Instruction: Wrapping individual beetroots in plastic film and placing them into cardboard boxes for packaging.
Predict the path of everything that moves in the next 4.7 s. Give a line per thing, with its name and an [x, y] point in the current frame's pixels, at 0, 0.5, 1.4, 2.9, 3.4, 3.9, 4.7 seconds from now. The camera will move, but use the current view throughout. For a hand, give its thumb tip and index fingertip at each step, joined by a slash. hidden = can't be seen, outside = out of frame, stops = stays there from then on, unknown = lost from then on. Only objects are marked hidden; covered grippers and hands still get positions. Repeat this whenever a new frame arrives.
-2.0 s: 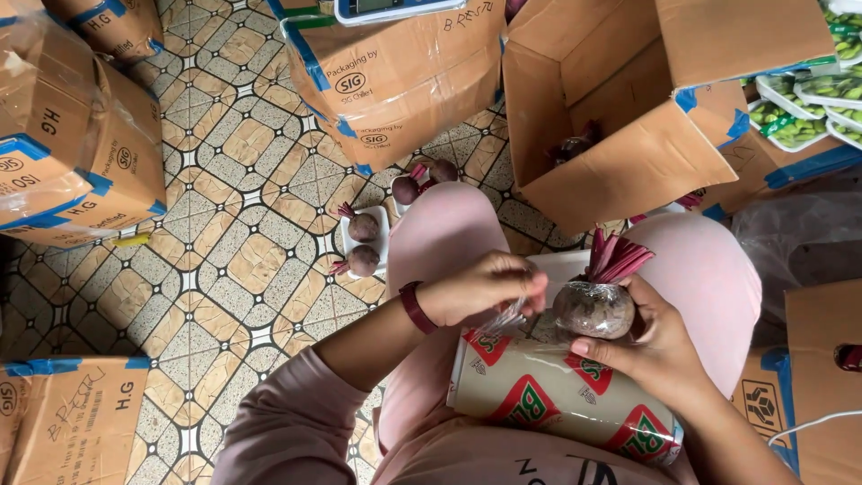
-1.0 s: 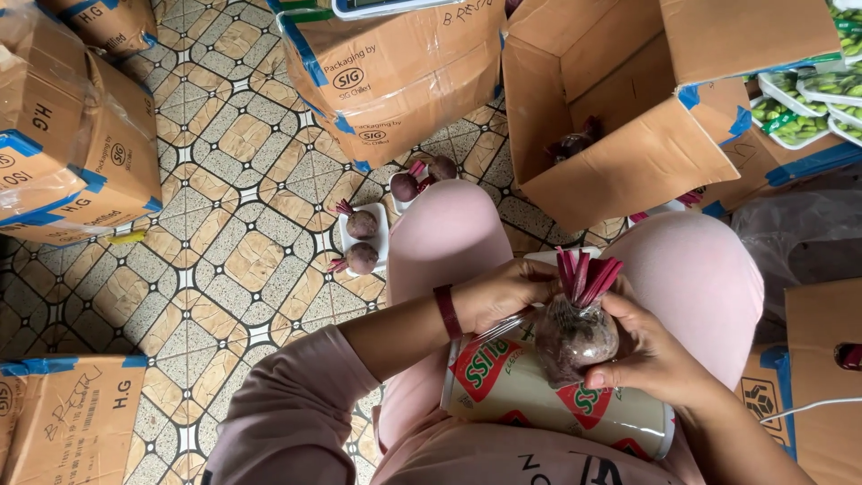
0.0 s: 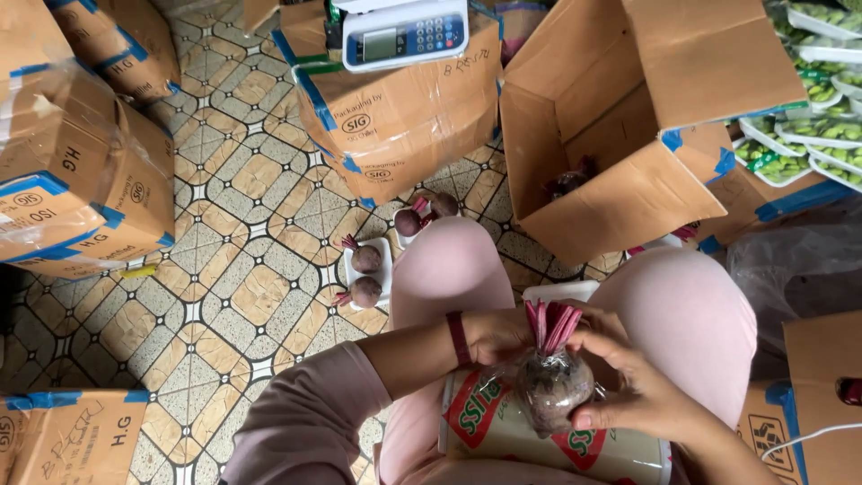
beetroot with red stems: [555, 384] [560, 369] [608, 320] [591, 319] [583, 305] [586, 288] [587, 281]
roll of Bliss plastic film: [555, 426] [556, 425] [586, 420] stops
left hand: [571, 349]/[572, 348] [561, 345]/[580, 345] [542, 358]/[571, 479] [602, 365]/[605, 299] [613, 346]/[608, 305] [610, 329]/[608, 297] [601, 317]/[602, 284]
right hand: [571, 426]/[557, 356] [549, 422]/[556, 346] [643, 333]/[595, 309] [646, 298]/[597, 334] unknown

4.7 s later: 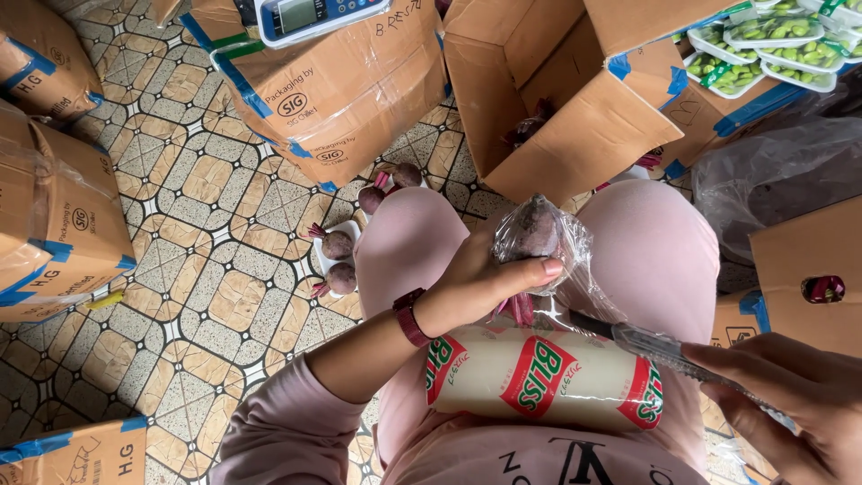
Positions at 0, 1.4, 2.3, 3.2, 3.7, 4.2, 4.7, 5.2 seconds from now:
beetroot with red stems: [533, 237] [521, 250] [487, 229] [506, 219] [444, 141] [497, 168] [481, 129] [531, 58]
green and clear utility knife: [667, 352] [633, 299] [660, 368] [544, 387] [686, 205] hidden hidden hidden
left hand: [550, 271]/[550, 236] [530, 284]/[536, 246] [505, 260]/[492, 199] [528, 256]/[489, 179] [430, 130]/[458, 112] [468, 127]/[522, 136] [428, 87]/[502, 159] [479, 91]/[460, 72]
right hand: [726, 400]/[693, 357] [692, 321]/[668, 303] [683, 361]/[632, 338] [550, 366]/[509, 356] [725, 261]/[705, 194] outside [525, 172]/[471, 80] [564, 85]/[559, 31]

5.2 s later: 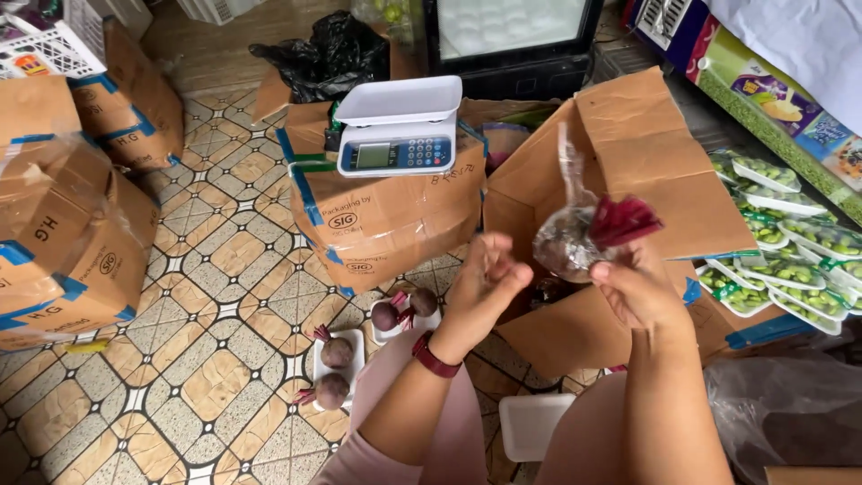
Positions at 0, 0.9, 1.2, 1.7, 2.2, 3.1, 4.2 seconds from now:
beetroot with red stems: [572, 242] [510, 269] [520, 278] [503, 260] [488, 255] [498, 250] [517, 234]
left hand: [530, 269]/[513, 242] [539, 312]/[506, 223] [543, 320]/[521, 243] [534, 282]/[505, 234] [516, 256]/[491, 237] [507, 280]/[471, 235] [524, 271]/[480, 206]
right hand: [598, 273]/[600, 229] [533, 270]/[533, 233] [545, 242]/[542, 243] [536, 238]/[529, 249] [506, 247]/[499, 250] [510, 242]/[506, 246] [524, 236]/[544, 214]

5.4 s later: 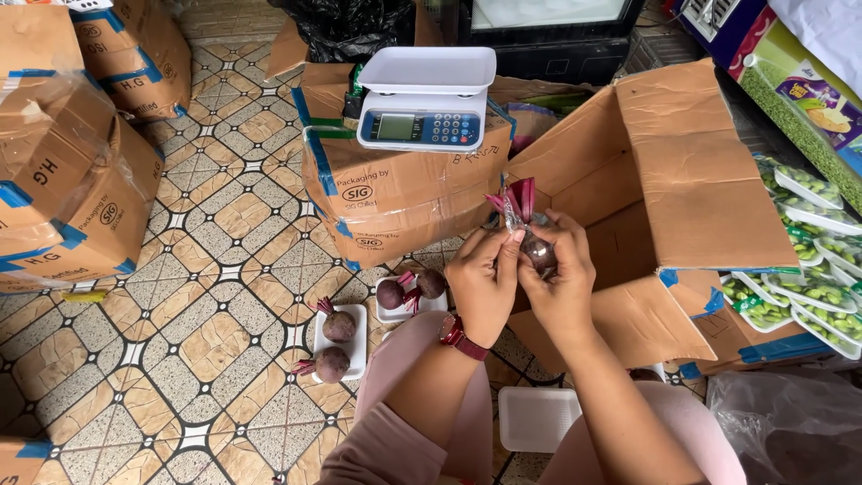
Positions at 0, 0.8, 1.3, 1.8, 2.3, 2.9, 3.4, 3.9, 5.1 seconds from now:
beetroot with red stems: [533, 245] [546, 234] [518, 237] [541, 263] [536, 279] [537, 287] [514, 255] [520, 261] [516, 262]
left hand: [517, 231]/[521, 228] [532, 249]/[552, 224] [527, 234]/[514, 221] [549, 284]/[535, 223] [550, 326]/[553, 243] [525, 289]/[548, 242] [477, 225]/[532, 231] [493, 225]/[521, 225] [491, 248]/[521, 237]
right hand: [522, 255]/[532, 227] [537, 253]/[562, 222] [512, 262]/[540, 223] [579, 240]/[579, 249] [566, 258]/[567, 266] [553, 242]/[545, 240] [563, 252]/[551, 222] [484, 297]/[530, 232] [553, 242]/[535, 209]

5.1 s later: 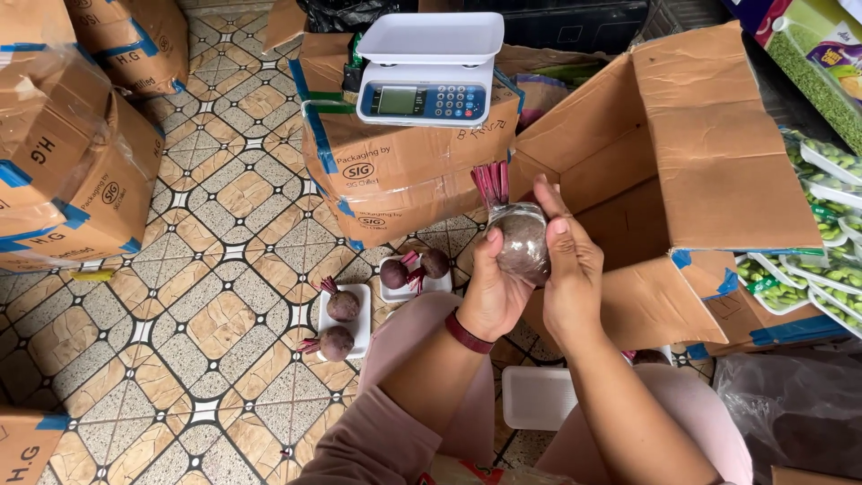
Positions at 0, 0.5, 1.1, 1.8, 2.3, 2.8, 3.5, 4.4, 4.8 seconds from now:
left hand: [493, 227]/[526, 215] [472, 225]/[522, 216] [517, 258]/[496, 196] [514, 235]/[524, 203] [499, 220]/[512, 192] [501, 221]/[512, 197] [501, 226]/[512, 205] [506, 225]/[515, 214] [507, 223]/[518, 210]
right hand: [559, 221]/[539, 185] [517, 257]/[541, 187] [529, 260]/[522, 196] [491, 293]/[539, 193] [488, 274]/[534, 203] [487, 268]/[520, 216] [490, 260]/[518, 202] [501, 272]/[535, 198] [497, 268]/[536, 197]

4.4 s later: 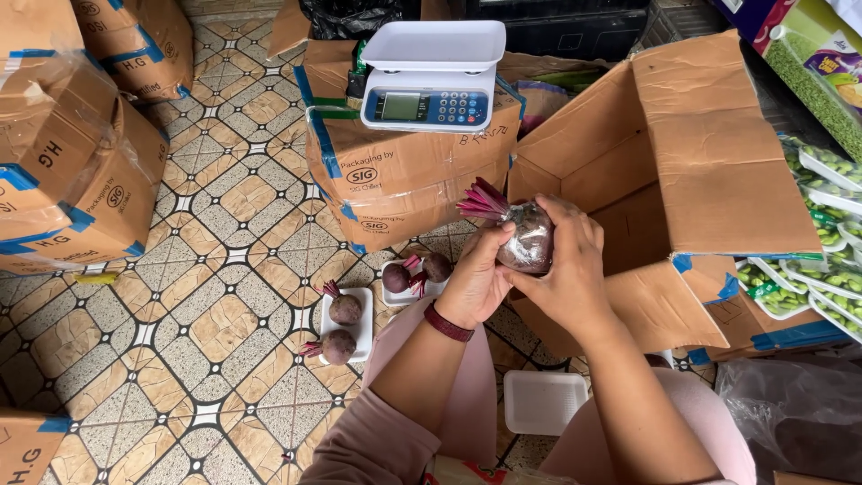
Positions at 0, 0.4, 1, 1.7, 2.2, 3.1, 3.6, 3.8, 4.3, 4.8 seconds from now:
beetroot with red stems: [525, 238] [526, 238] [524, 238] [525, 238] [544, 226] [529, 271] [534, 266] [544, 280] stops
left hand: [509, 228]/[517, 218] [510, 226]/[521, 214] [516, 225]/[522, 216] [524, 225]/[523, 216] [553, 209]/[530, 216] [545, 277]/[512, 277] [529, 249]/[505, 248] [525, 219]/[523, 212] [449, 338]/[462, 331] [461, 347]/[467, 345]
right hand: [504, 274]/[538, 202] [500, 270]/[539, 200] [502, 271]/[536, 202] [502, 270]/[537, 201] [582, 251]/[609, 200] [702, 221]/[715, 205] [733, 219]/[744, 205] [753, 225]/[729, 218] [742, 237]/[752, 226] [765, 247]/[777, 233]

